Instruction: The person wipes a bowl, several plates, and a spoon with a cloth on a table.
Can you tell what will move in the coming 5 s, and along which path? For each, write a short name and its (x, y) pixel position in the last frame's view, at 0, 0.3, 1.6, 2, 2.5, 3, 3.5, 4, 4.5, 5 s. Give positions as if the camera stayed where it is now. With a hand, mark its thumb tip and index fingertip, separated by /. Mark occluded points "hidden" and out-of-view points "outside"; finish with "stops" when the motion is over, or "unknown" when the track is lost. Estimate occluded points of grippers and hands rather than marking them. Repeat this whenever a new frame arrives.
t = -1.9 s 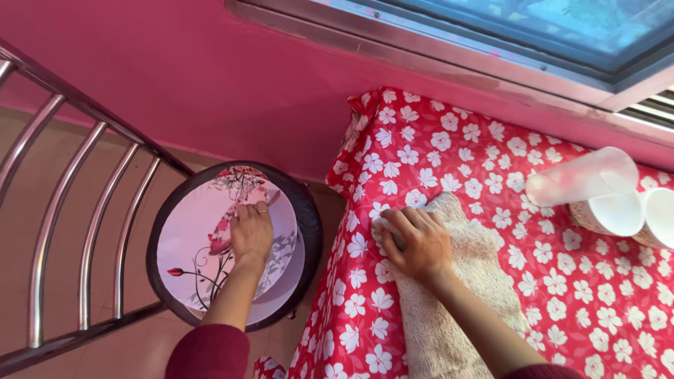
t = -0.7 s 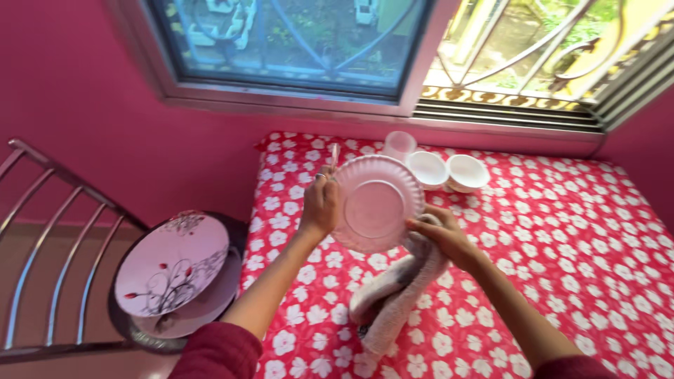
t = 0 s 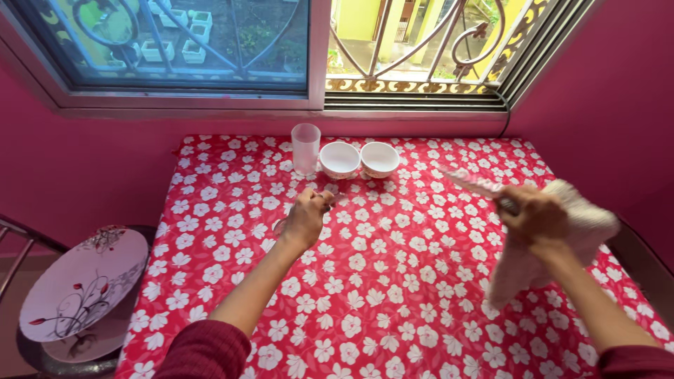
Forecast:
small floral plate with fluted rim: (474, 185) (444, 205) (417, 219) stops
metal spoon: (307, 211) (325, 214) (307, 247) (302, 256) (287, 281) (286, 280) (281, 273) (287, 262) (290, 259) (286, 264)
beige cloth: (548, 240) (507, 252) (495, 265) (443, 261) (371, 274) (369, 276) (360, 281) (361, 280) (367, 277) (358, 267)
left hand: (325, 205)/(331, 198) (343, 226)/(350, 230) (282, 261)/(285, 245) (288, 272)/(284, 271) (286, 292)/(278, 299) (284, 298)/(279, 303) (283, 288)/(275, 278) (277, 294)/(286, 271) stops
right hand: (496, 200)/(501, 197) (458, 221)/(460, 217) (441, 282)/(432, 247) (391, 272)/(393, 245) (304, 266)/(307, 251) (296, 258)/(296, 249) (294, 250)/(293, 239) (295, 265)/(287, 248) (302, 264)/(290, 251) (307, 245)/(291, 242)

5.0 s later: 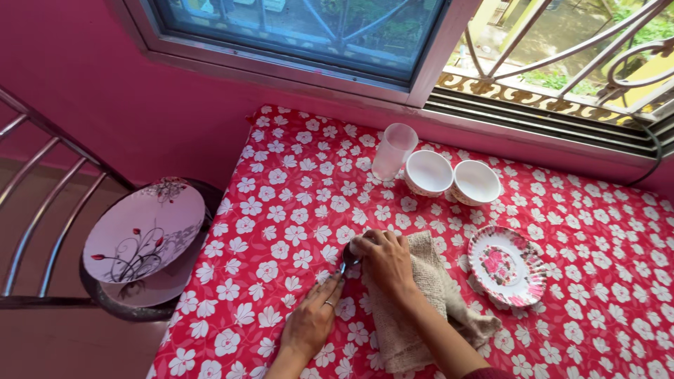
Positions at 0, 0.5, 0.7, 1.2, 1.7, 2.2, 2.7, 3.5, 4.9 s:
beige cloth: (423, 300) (430, 303) (432, 301) (435, 302) (432, 302) (431, 306) (434, 312) (436, 318) (434, 312)
left hand: (331, 304)/(339, 279) (328, 299)/(340, 275) (331, 301)/(341, 277) (331, 299)/(341, 276) (326, 302)/(340, 279) (332, 304)/(341, 281) (328, 303)/(338, 281) (328, 279)/(324, 287) (328, 284)/(324, 291)
right hand: (369, 257)/(352, 248) (358, 274)/(346, 260) (372, 257)/(357, 242) (363, 268)/(351, 256) (359, 269)/(341, 258) (364, 256)/(348, 240) (360, 274)/(346, 259) (363, 271)/(361, 247) (357, 278)/(343, 254)

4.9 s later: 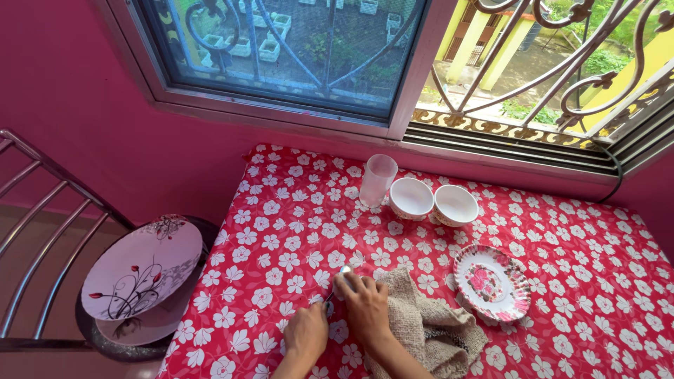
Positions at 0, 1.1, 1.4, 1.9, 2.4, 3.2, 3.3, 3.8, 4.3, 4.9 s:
metal spoon: (331, 294) (332, 292) (331, 298) (325, 281) (331, 296) (327, 308) (322, 279) (341, 275) (345, 274) (342, 283)
beige cloth: (423, 324) (414, 321) (416, 323) (425, 324) (429, 325) (430, 327) (427, 327) (426, 325) (426, 322) (410, 308)
left hand: (324, 304)/(321, 312) (325, 303)/(319, 310) (322, 303)/(317, 313) (328, 303)/(331, 296) (320, 278)/(342, 257) (349, 318)/(321, 292) (340, 303)/(314, 291) (349, 303)/(330, 281) (338, 308)/(326, 278) (343, 312)/(327, 283)
right hand: (350, 296)/(337, 273) (348, 265)/(347, 257) (355, 272)/(352, 260) (366, 296)/(356, 274) (362, 301)/(355, 280) (368, 302)/(366, 278) (368, 305)/(366, 279) (363, 305)/(360, 281) (349, 302)/(339, 285) (358, 253)/(351, 251)

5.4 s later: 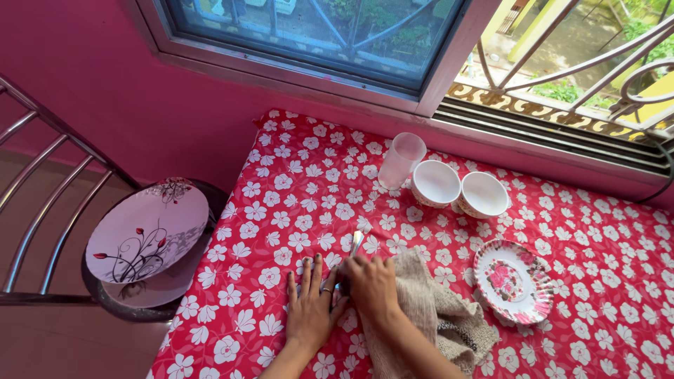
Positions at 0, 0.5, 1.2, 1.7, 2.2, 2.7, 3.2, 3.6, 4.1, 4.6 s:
metal spoon: (350, 258) (348, 265) (353, 254) (361, 266) (358, 264) stops
beige cloth: (427, 316) (415, 292) (433, 329) (435, 331) (435, 322) (430, 312) (424, 300) (423, 296) (428, 309) (430, 314)
left hand: (346, 298)/(331, 267) (347, 296)/(333, 267) (344, 286)/(337, 278) stops
right hand: (354, 275)/(351, 265) (363, 235)/(361, 230) (363, 281)/(365, 256) (358, 292)/(350, 273) (353, 296)/(349, 274) (392, 253)/(386, 234) (389, 244)/(380, 240) (382, 244)/(375, 235) (370, 270)/(361, 256) (355, 281)/(348, 269)

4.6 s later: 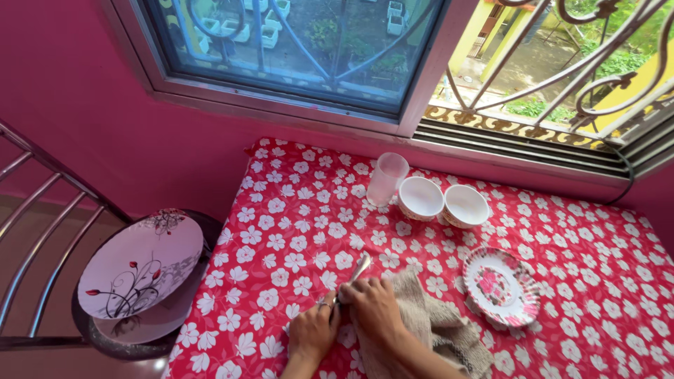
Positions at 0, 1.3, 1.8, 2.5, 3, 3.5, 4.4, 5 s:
metal spoon: (351, 280) (352, 284) (347, 281) (341, 289) (347, 281) (344, 279) (347, 281) (331, 297)
beige cloth: (423, 326) (431, 324) (420, 318) (416, 311) (420, 318) (417, 317) (420, 325) (425, 337)
left hand: (336, 305)/(331, 291) (325, 303)/(323, 290) (328, 307)/(328, 288) (330, 307)/(329, 289) (331, 311)/(327, 289) (331, 306)/(327, 290) (330, 304)/(327, 287) (330, 283)/(337, 279)
right hand: (350, 300)/(343, 288) (355, 313)/(338, 298) (361, 299)/(347, 279) (358, 278)/(347, 271) (346, 307)/(335, 297) (343, 295)/(337, 283) (357, 309)/(350, 286) (372, 311)/(371, 283)

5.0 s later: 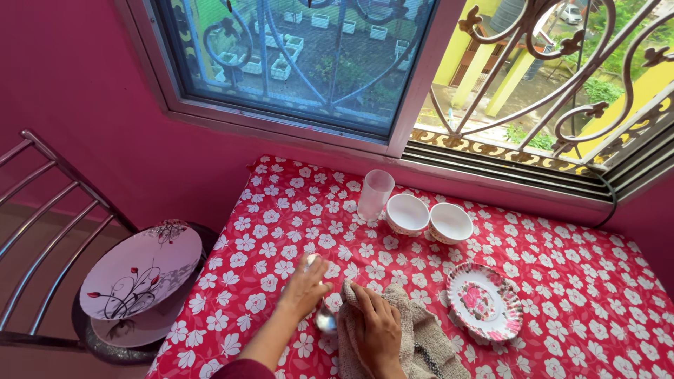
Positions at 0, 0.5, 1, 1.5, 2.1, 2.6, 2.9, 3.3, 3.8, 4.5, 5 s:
metal spoon: (321, 300) (310, 293) (321, 299) (328, 289) (327, 291) (324, 291) (327, 288) (323, 289) stops
beige cloth: (405, 335) (401, 333) (402, 320) (396, 310) (392, 305) (392, 310) (396, 328) (388, 328) (390, 309) (390, 302) (401, 316)
left hand: (320, 287)/(327, 283) (313, 300)/(302, 304) (313, 326)/(317, 297) (318, 322)/(318, 299) (317, 324)/(320, 296) (316, 322)/(317, 295) (317, 321)/(318, 295) (315, 321)/(314, 301) (317, 325)/(320, 298) stops
right hand: (356, 309)/(356, 282) (357, 304)/(358, 278) (338, 307)/(332, 286) (337, 298)/(326, 280) (341, 275)/(335, 264) (335, 293)/(336, 256) (341, 308)/(337, 293) (336, 299)/(327, 276) (338, 270)/(335, 262) (336, 271)/(329, 262) (341, 325)/(323, 310)

